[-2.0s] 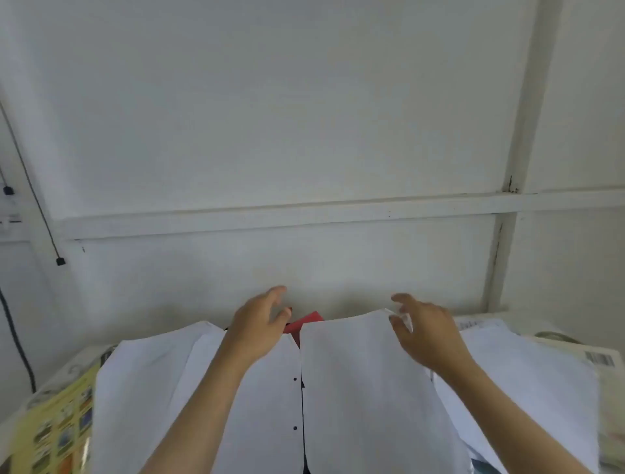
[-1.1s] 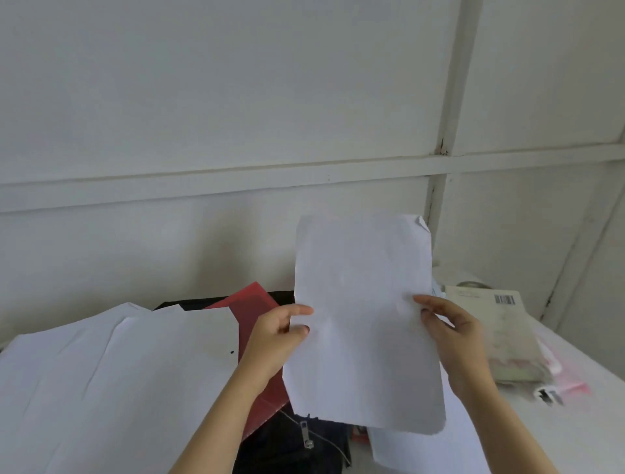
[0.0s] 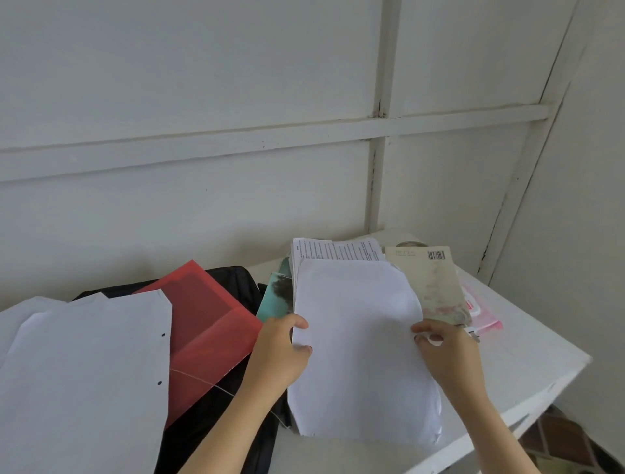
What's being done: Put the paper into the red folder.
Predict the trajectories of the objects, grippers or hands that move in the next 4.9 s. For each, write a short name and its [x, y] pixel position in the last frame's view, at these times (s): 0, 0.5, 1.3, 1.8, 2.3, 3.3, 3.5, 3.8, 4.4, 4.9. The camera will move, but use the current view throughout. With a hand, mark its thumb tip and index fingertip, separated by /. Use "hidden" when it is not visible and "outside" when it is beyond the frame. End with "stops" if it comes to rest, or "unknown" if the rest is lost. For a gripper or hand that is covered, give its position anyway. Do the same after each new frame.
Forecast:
blank white paper sheets: [361, 350] [353, 340] [81, 418] [67, 428] [14, 418] outside outside outside [23, 273] [47, 283]
left hand: [309, 342]/[310, 319] [295, 326]/[296, 311] outside/[4, 384] outside outside outside outside outside outside outside/[2, 319]
right hand: [419, 338]/[408, 330] [398, 307]/[379, 291] [156, 367]/[141, 350] [148, 366]/[119, 350] [101, 351]/[83, 341] [45, 350]/[21, 337] [75, 294]/[32, 286] [85, 243]/[43, 229] [116, 277]/[95, 262] [129, 293]/[103, 270]

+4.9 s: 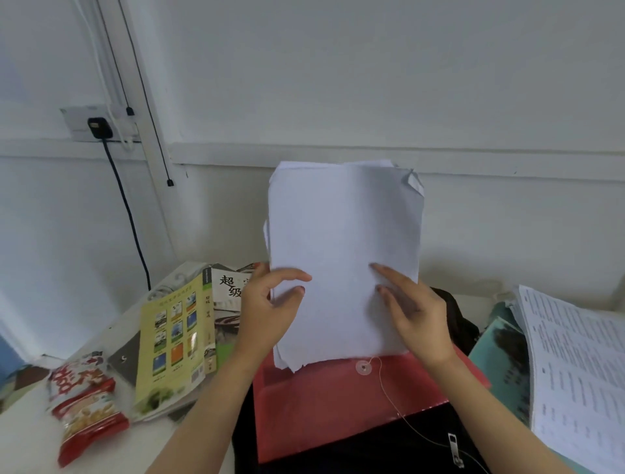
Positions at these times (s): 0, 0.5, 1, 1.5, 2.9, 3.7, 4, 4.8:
blank white paper sheets: [344, 262] [332, 259] [343, 251] [417, 278] outside outside [515, 451] [454, 435]
red plastic folder: [356, 391] [356, 391] [356, 391] [334, 362] [359, 365] [382, 386] [379, 389] [387, 403]
left hand: [297, 288]/[311, 278] [291, 306]/[310, 294] [300, 315]/[316, 304] [317, 416]/[320, 366] [364, 472]/[353, 382] outside/[388, 389] outside/[391, 403] outside/[412, 442]
right hand: [382, 289]/[376, 264] [373, 292]/[357, 273] [385, 287]/[370, 260] [442, 301]/[453, 273] outside outside/[612, 472] outside/[577, 444] outside/[492, 433]

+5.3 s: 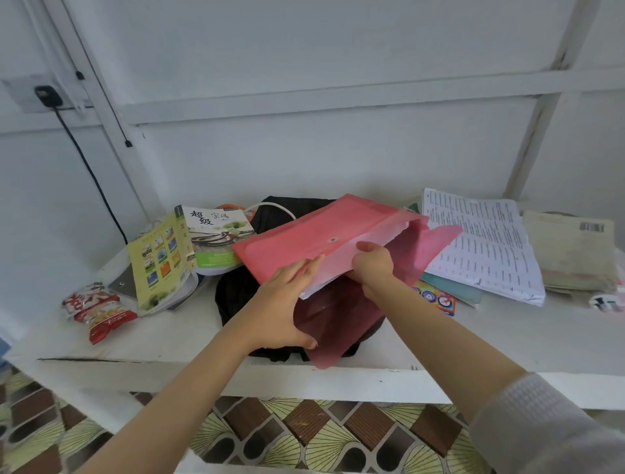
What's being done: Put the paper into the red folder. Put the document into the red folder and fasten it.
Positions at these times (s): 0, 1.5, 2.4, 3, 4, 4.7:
blank white paper sheets: [347, 252] hidden hidden hidden [306, 290] [306, 290]
printed document: [483, 242] [465, 241] [460, 267] [415, 247] [429, 333] [406, 310]
red plastic folder: [332, 252] [314, 253] [314, 253] [303, 253] [315, 253] [312, 255]
left hand: [319, 346]/[323, 250] [417, 289]/[407, 251] [412, 276]/[440, 242] [278, 259]/[290, 253] [309, 322]/[285, 255] [316, 330]/[287, 250]
right hand: [360, 263]/[357, 245] [519, 265]/[536, 243] [534, 295]/[524, 257] [471, 278]/[460, 244] [508, 344]/[450, 309] [468, 325]/[433, 299]

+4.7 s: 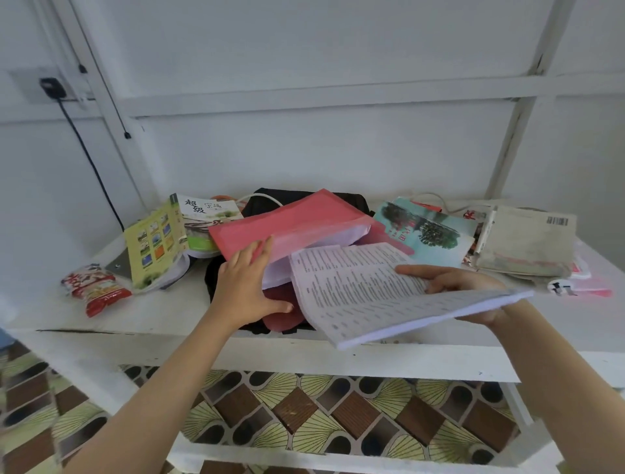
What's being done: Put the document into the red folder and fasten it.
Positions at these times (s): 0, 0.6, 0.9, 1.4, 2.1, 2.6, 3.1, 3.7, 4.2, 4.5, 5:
printed document: [381, 291] [379, 268] [352, 259] [334, 261] [317, 257] [312, 254] [298, 260] hidden hidden hidden hidden
red plastic folder: [293, 237] [290, 236] [293, 237] [299, 236] [306, 245] [307, 247] [303, 245] [296, 246] [303, 242] [301, 241] [295, 248]
left hand: [295, 305]/[270, 231] [299, 305]/[274, 227] [293, 314]/[280, 233] [292, 316]/[280, 231] [282, 323]/[271, 233] [275, 331]/[272, 241] [269, 320]/[272, 250] [256, 280]/[247, 269] [268, 277]/[286, 254] [290, 273]/[297, 253] [275, 283]/[287, 259]
right hand: [425, 295]/[399, 275] [417, 275]/[397, 257] [407, 270]/[390, 243] [385, 271]/[384, 241] [333, 268]/[334, 250] [331, 268]/[322, 252] [320, 261]/[314, 254] [318, 235]/[320, 234] [309, 243]/[320, 240] [321, 247]/[321, 252] [317, 246]/[323, 246]

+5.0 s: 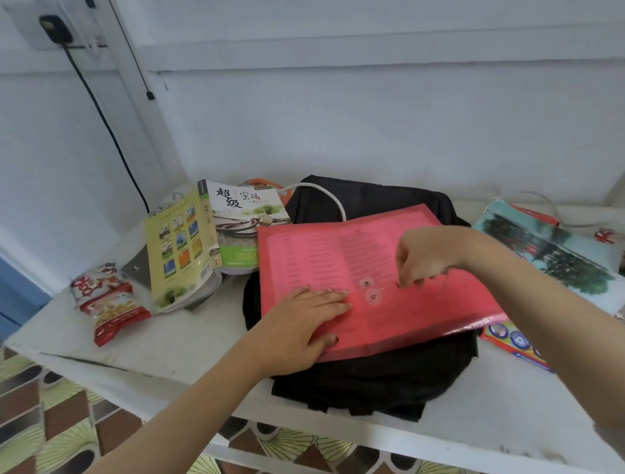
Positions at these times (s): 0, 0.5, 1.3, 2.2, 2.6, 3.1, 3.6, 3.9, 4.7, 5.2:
left hand: [339, 333]/[356, 296] [338, 335]/[360, 287] [372, 332]/[379, 292] [359, 336]/[360, 283] [363, 341]/[334, 286] [356, 339]/[346, 295] [345, 346]/[338, 308] [344, 346]/[342, 293] [343, 347]/[341, 296] [336, 351]/[338, 300]
right hand: [402, 284]/[412, 286] [343, 255]/[346, 249] [347, 265]/[352, 258] [407, 312]/[414, 312] [352, 305]/[348, 311] [374, 270]/[373, 269] [383, 334]/[378, 331] [348, 280]/[348, 279] [369, 285]/[367, 288] [443, 285]/[446, 247]

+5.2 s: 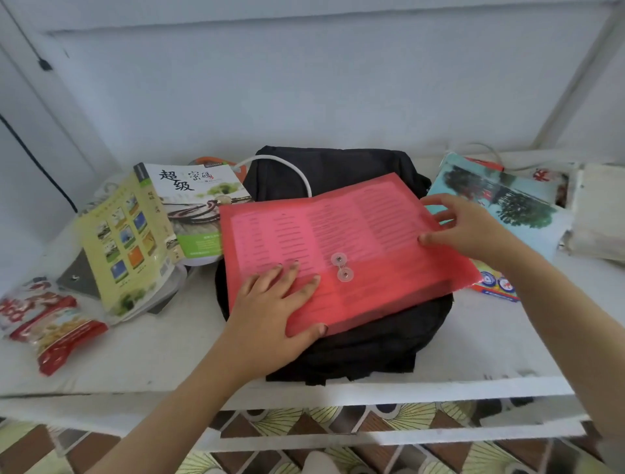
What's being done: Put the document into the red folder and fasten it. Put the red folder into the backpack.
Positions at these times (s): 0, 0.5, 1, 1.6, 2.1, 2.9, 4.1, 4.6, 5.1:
red plastic folder: [337, 252] [352, 267] [445, 229] [523, 245] [515, 247] [493, 249] [466, 449] outside [306, 397]
black backpack: [347, 342] [347, 342] [347, 342] [326, 249] [335, 249] [336, 254] [325, 228] [322, 225] [326, 220]
left hand: [326, 323]/[318, 272] [312, 337]/[318, 284] [336, 380]/[329, 302] [330, 276]/[334, 268] [315, 319]/[336, 264] [304, 289]/[341, 258] [315, 230]/[360, 219] [315, 232]/[364, 221] [308, 221]/[359, 214]
right hand: [417, 239]/[415, 202] [444, 280]/[412, 253] [512, 294]/[511, 240] [550, 321]/[581, 270] [512, 322]/[549, 286] [477, 328]/[515, 301] outside outside outside/[378, 424]

